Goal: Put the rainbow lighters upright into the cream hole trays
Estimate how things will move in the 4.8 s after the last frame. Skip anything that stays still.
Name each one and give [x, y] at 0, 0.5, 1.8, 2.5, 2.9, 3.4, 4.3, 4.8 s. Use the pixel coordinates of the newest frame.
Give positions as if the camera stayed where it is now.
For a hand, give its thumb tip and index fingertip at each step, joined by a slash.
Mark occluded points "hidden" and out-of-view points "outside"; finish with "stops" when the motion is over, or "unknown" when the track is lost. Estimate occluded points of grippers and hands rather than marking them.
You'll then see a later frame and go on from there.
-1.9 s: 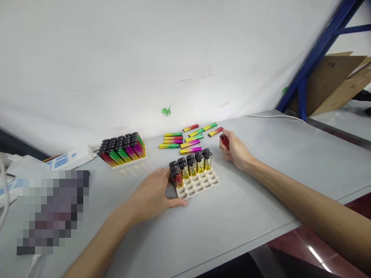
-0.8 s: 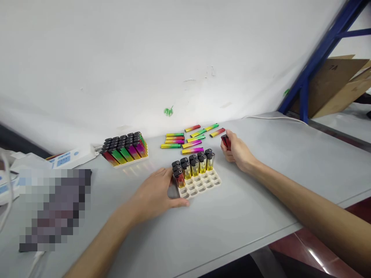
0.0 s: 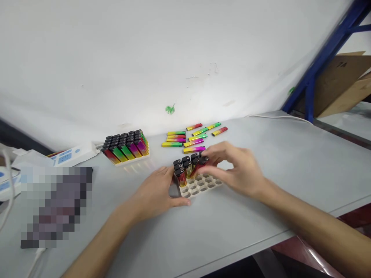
red-gold lighter: [198, 166] [190, 174] stops
red-gold lighter: [220, 132] [220, 132] [224, 133] [228, 139] [228, 138] [227, 139] [200, 170] [200, 170]
left hand: [192, 201]/[182, 180] [192, 201]/[180, 184] [192, 201]/[183, 177] [192, 201]/[183, 177] [192, 201]/[183, 179] [190, 197]/[180, 181] [192, 181]/[185, 175] [191, 181]/[185, 175]
right hand: [199, 172]/[203, 158] [191, 177]/[191, 171] [222, 129]/[225, 134] [224, 129]/[232, 141] [224, 124]/[232, 142] [225, 126]/[228, 142] [204, 172]/[206, 165] [203, 167]/[205, 163]

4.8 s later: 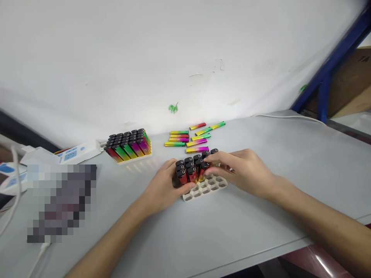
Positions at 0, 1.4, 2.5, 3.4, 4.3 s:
cream hole tray with lighters: [203, 185] [199, 189] [199, 187] [199, 188] [196, 180]
red-gold lighter: [202, 171] [195, 173] stops
red-gold lighter: [179, 136] [180, 137] [222, 139] [231, 144] [226, 147]
left hand: [193, 183]/[187, 176] [191, 188]/[182, 179] [190, 186]/[180, 178] [190, 185]/[182, 178] [185, 176]/[173, 174]
right hand: [205, 169]/[207, 165] [187, 138]/[192, 138] [218, 136]/[221, 141] [227, 130]/[235, 153] [222, 141]/[225, 148]

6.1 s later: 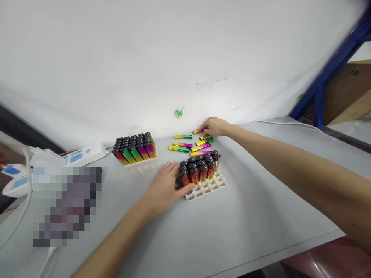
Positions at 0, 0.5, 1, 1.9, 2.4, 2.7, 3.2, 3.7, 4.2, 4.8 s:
red-gold lighter: [201, 130] [200, 127] [217, 139] [225, 143] [220, 145] [231, 148] [233, 149] [232, 148] [229, 156] [221, 167]
left hand: [193, 182]/[186, 176] [194, 183]/[187, 175] [193, 182]/[187, 173] [193, 182]/[185, 178] [193, 181]/[185, 178] [193, 181]/[184, 179] [193, 181]/[182, 180] [193, 181]/[183, 181] [189, 182]/[180, 180] [191, 184]/[184, 175]
right hand: [205, 131]/[202, 130] [203, 130]/[203, 128] [218, 145]/[220, 145] [219, 142]/[225, 149] [219, 141]/[219, 152] [226, 137]/[235, 155] [226, 137]/[234, 155] [227, 136]/[228, 153] [226, 150]/[226, 154] [218, 169]/[223, 165]

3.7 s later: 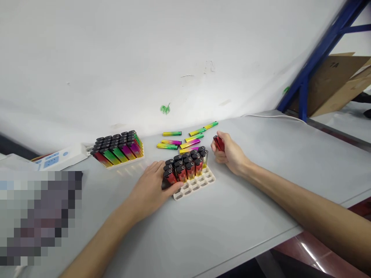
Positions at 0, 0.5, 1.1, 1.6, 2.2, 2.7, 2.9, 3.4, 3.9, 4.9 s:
cream hole tray with lighters: [192, 183] [192, 183] [193, 183] [195, 194] [197, 195] [196, 190] [196, 190] [195, 189] [196, 182] [194, 177]
red-gold lighter: [219, 144] [214, 153] [206, 165] [212, 176] stops
green-gold lighter: [194, 137] [194, 137] [194, 137] [194, 137] [209, 133] [219, 135] [217, 136] [217, 135] [216, 128] [175, 182]
left hand: [182, 179]/[172, 180] [177, 181]/[168, 179] [179, 183]/[172, 174] [181, 191]/[171, 187] [181, 191]/[172, 188] [180, 186]/[168, 185] [181, 186]/[169, 186] [187, 208]/[179, 182] [191, 203]/[179, 174] [188, 191]/[174, 183]
right hand: [215, 132]/[217, 149] [213, 146]/[214, 150] [205, 166]/[211, 162] [209, 144]/[208, 146] [212, 131]/[215, 135] [214, 122]/[220, 140] [213, 127]/[220, 141] [213, 123]/[220, 140] [212, 120]/[211, 133] [180, 187]/[179, 186]

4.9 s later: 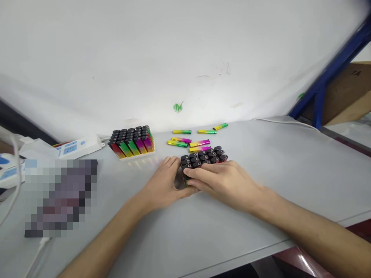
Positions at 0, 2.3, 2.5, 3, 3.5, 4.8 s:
green-gold lighter: [207, 132] [229, 146] [229, 142] [227, 156] [198, 176] [198, 175]
green-gold lighter: [220, 127] [220, 127] [220, 127] [220, 127] [220, 127] [229, 135]
right hand: [192, 182]/[191, 181] [225, 136]/[227, 151] [229, 127]/[223, 141] [234, 151]/[235, 145] [200, 179]/[196, 174] [228, 130]/[221, 137]

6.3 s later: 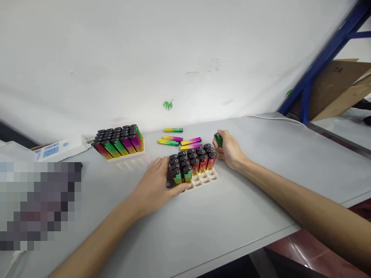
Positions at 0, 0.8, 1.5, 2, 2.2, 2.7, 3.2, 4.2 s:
green-gold lighter: [219, 141] [214, 148] [196, 171] stops
green-gold lighter: [173, 130] [173, 130] [173, 130] [172, 130] [180, 126] [223, 132] [224, 141] [220, 140]
right hand: [217, 130]/[218, 146] [220, 140]/[221, 134] [202, 163]/[199, 160] [180, 132]/[180, 129] [183, 125]/[187, 128] [222, 120]/[219, 133] [220, 132]/[226, 150] [222, 132]/[222, 136]

